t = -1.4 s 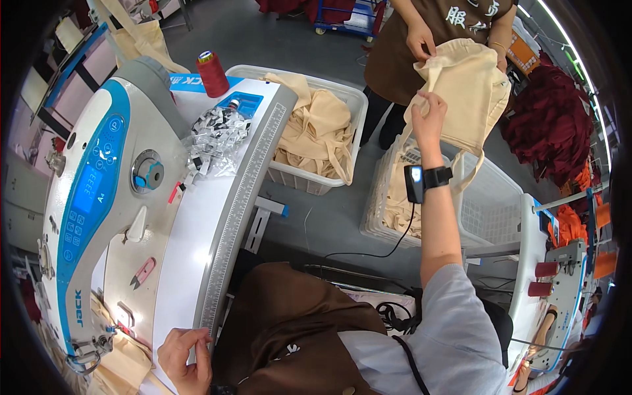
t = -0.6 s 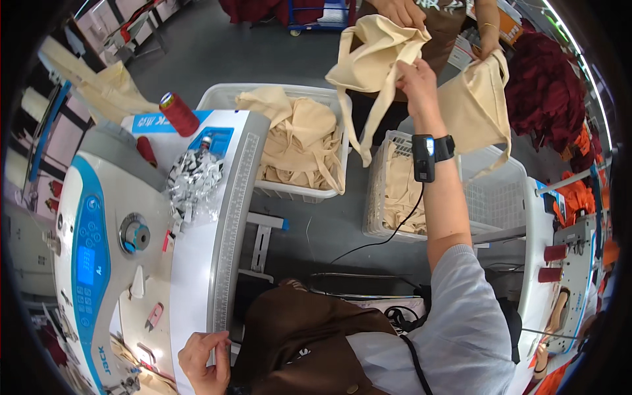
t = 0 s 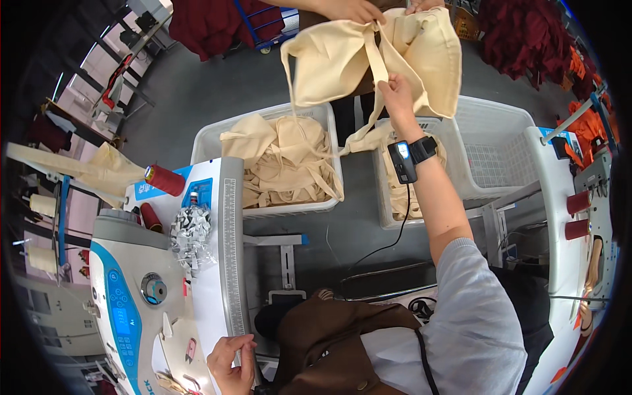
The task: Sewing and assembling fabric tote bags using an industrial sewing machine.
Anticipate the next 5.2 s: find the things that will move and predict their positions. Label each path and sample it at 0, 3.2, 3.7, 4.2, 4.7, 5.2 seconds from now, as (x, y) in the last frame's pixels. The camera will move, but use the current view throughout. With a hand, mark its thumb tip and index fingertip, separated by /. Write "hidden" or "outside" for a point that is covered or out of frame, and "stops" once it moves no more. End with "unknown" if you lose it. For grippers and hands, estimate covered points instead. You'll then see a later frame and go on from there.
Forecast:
cream canvas tote bag with long handles: (331, 61) (351, 16) (351, 29) stops
left hand: (235, 336)/(237, 333) (231, 321)/(233, 316) unknown
right hand: (369, 76)/(370, 72) (363, 78)/(363, 69) (362, 78)/(364, 71) (365, 87)/(366, 78) (367, 92)/(369, 83) (365, 98)/(365, 91)

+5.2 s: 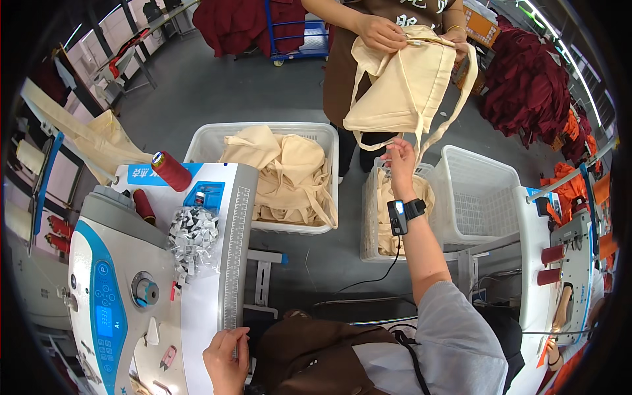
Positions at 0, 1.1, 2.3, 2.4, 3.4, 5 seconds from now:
left hand: (236, 332)/(238, 326) (233, 343)/(234, 337) outside outside outside unknown
right hand: (385, 141)/(386, 134) (338, 198)/(337, 199) (333, 329)/(336, 327) (335, 331)/(337, 329) (328, 332)/(327, 331) unknown

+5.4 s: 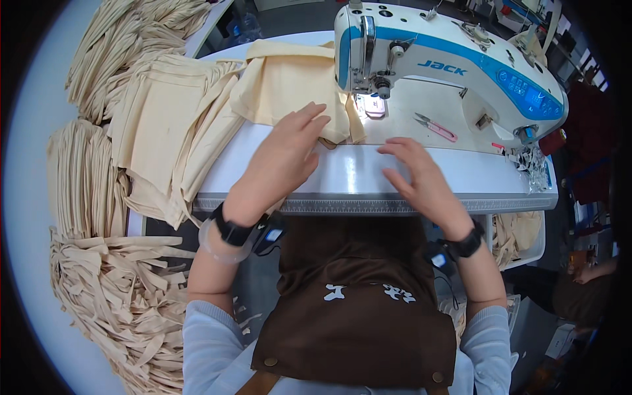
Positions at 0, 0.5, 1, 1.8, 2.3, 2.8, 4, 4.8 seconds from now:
cream canvas tote bag with a dangling handle: (291, 89) (280, 78) (265, 75) (247, 80) (224, 89) (156, 146) (216, 148) (268, 137)
loose cream fabric strap: (354, 120) (338, 115) (316, 126) (316, 114) (314, 104) (304, 164) (403, 287) (387, 268)
left hand: (308, 144)/(321, 113) (275, 107)/(291, 97) (221, 79)/(228, 68) (194, 94)/(200, 84) (159, 127)/(167, 107) (155, 164)/(126, 146) (157, 153)/(160, 144) (199, 143)/(210, 140)
right hand: (383, 163)/(379, 145) (338, 148)/(335, 118) (329, 161)/(320, 143) (294, 155)/(303, 145) (306, 147)/(302, 134) (323, 178)/(336, 153) (429, 270)/(438, 258) (411, 287)/(408, 267)

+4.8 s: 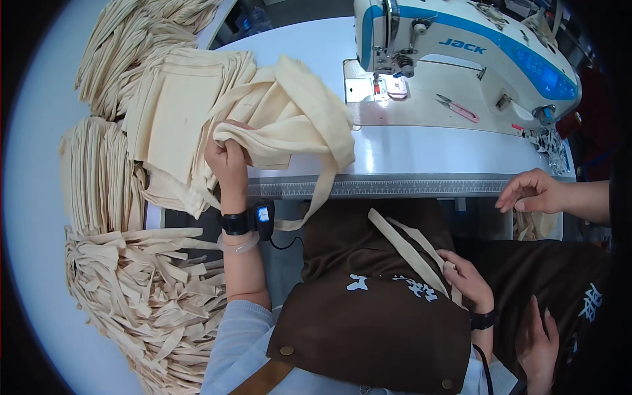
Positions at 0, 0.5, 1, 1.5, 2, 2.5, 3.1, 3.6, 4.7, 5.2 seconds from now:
cream canvas tote bag with a dangling handle: (291, 118) (312, 112) (307, 117) (319, 139) (311, 173) (309, 187) (314, 185) (309, 190) (319, 162) (311, 163)
loose cream fabric strap: (415, 252) (416, 233) (393, 233) (384, 233) hidden hidden hidden hidden hidden hidden
left hand: (220, 127)/(231, 123) (244, 138)/(250, 129) (266, 178)/(273, 146) (249, 170)/(263, 162) (240, 151)/(250, 146) (310, 188)/(301, 160) (296, 187)/(281, 178) (287, 182)/(269, 180) (278, 172)/(268, 170) (278, 173)/(266, 165)
right hand: (438, 271)/(435, 250) (425, 243)/(420, 225) (333, 159)/(321, 146) (348, 173)/(339, 160) (366, 162)/(337, 183) unknown

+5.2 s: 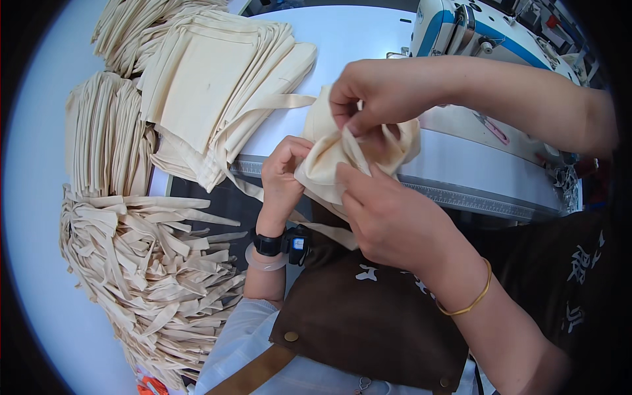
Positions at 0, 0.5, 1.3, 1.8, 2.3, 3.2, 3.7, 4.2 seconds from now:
cream canvas tote bag with a dangling handle: (346, 153) (338, 120) (348, 91) stops
left hand: (315, 158)/(304, 148) (270, 137)/(269, 128) (364, 161)/(381, 141) (362, 154)/(375, 137) (354, 151)/(356, 140) (361, 152)/(359, 143) stops
right hand: (335, 131)/(336, 129) (381, 163)/(374, 148) (385, 137)/(391, 125) (381, 132)/(385, 112) (382, 141)/(385, 130) (387, 145)/(389, 140) (381, 139)/(383, 141) (384, 141)/(388, 139)

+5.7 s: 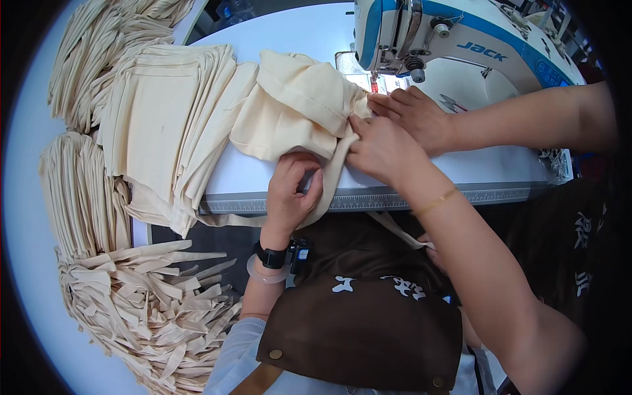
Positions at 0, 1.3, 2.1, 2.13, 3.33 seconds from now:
loose cream fabric strap: (400, 232) (421, 264) (369, 231) (370, 233) (394, 237)
left hand: (311, 168)/(308, 162) (382, 258)/(400, 227) (317, 175)/(366, 185) (318, 178)/(366, 185) (402, 233)/(415, 211)
right hand: (365, 155)/(357, 150) (439, 268)/(422, 260) (376, 273)/(368, 215) (373, 280)/(361, 225) (373, 273)/(387, 231)

